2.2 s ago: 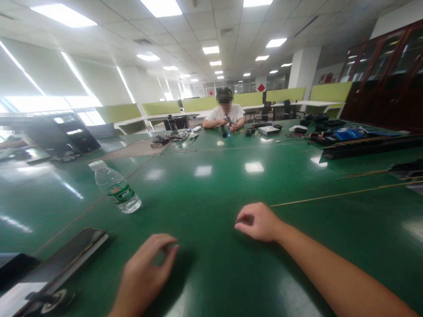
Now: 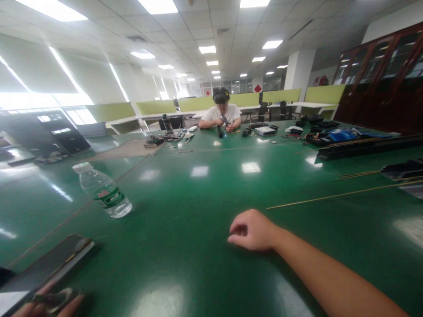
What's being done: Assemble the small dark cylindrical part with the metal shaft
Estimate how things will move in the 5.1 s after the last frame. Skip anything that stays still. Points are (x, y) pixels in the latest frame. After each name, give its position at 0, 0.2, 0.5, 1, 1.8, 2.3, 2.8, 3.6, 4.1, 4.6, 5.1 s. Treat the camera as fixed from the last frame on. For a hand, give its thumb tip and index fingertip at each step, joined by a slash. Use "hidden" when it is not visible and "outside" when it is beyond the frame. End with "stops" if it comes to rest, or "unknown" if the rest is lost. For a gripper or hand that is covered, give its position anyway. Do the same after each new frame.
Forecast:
small dark cylindrical part with metal shaft: hidden (148, 241) (230, 217) (229, 218) (226, 209) (223, 207) (220, 210) (225, 211) (226, 213) stops
right hand: (230, 241)/(232, 238) (231, 240)/(233, 236) (236, 228)/(237, 225) (235, 226)/(238, 226) (237, 228)/(236, 224) (236, 228)/(234, 224) (236, 229)/(233, 225) (236, 222)/(235, 214) (238, 220)/(234, 208) (237, 220)/(233, 214) (238, 221)/(234, 217)

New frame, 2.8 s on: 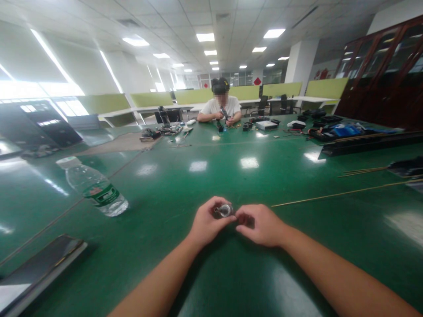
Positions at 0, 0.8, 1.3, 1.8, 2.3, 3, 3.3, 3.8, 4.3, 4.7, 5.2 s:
small dark cylindrical part with metal shaft: (225, 210) (231, 211) (232, 213) (231, 214) (232, 216) (231, 216) (231, 216) (230, 217) (229, 215) stops
left hand: (236, 217)/(229, 207) (233, 214)/(234, 206) (235, 218)/(236, 207) (237, 219)/(237, 210) (237, 222)/(238, 211) (237, 222)/(237, 211) (236, 221)/(236, 211) (235, 222)/(236, 210) (234, 220)/(235, 209) stops
right hand: (240, 229)/(237, 225) (240, 222)/(238, 213) (243, 219)/(238, 207) (241, 219)/(237, 213) (242, 221)/(238, 217) (242, 220)/(239, 217) (242, 220)/(239, 217) (242, 220)/(239, 218) (243, 218)/(240, 216) stops

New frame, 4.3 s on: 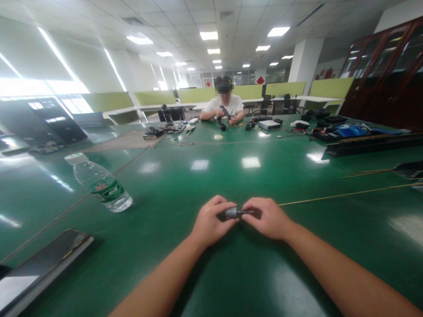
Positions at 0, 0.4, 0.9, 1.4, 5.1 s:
right hand: (245, 216)/(242, 214) (245, 217)/(243, 214) (246, 215)/(244, 212) (247, 213)/(246, 212) (239, 243)/(237, 236)

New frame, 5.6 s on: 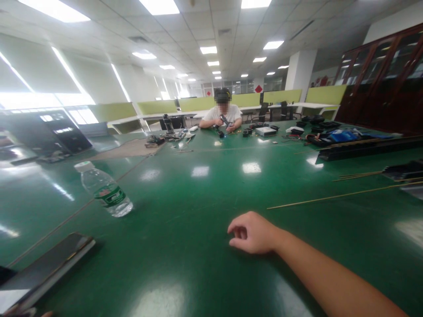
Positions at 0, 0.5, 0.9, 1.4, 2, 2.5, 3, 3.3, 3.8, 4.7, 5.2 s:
small dark cylindrical part with metal shaft: hidden (146, 233) (221, 214) (225, 220) (230, 219) (229, 213) (227, 212) (227, 213) (227, 219) stops
right hand: (232, 245)/(229, 237) (232, 242)/(226, 230) (234, 232)/(233, 225) (234, 238)/(232, 229) (237, 232)/(236, 227) (236, 231)/(234, 223) (234, 232)/(233, 223) (238, 225)/(235, 217) (236, 227)/(233, 220) (233, 222)/(232, 219) (235, 221)/(232, 219)

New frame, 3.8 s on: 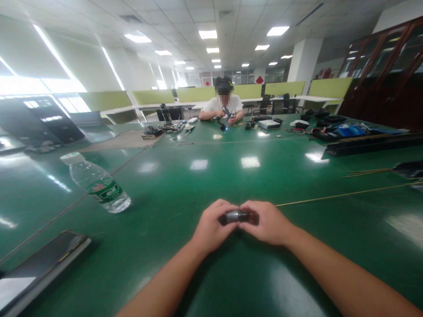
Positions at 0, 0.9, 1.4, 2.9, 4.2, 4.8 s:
left hand: (236, 221)/(240, 212) (239, 222)/(242, 211) (240, 222)/(237, 211) (239, 222)/(235, 210) (235, 219)/(232, 207) (234, 218)/(231, 206)
right hand: (243, 225)/(240, 217) (241, 220)/(239, 217) (243, 219)/(239, 217) (246, 220)/(242, 215) (248, 215)/(246, 211) (249, 213)/(247, 210)

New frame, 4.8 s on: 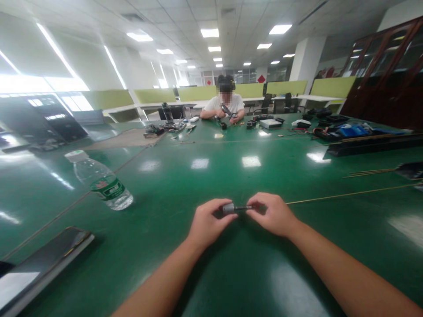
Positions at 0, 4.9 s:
right hand: (250, 212)/(248, 209) (243, 237)/(238, 227)

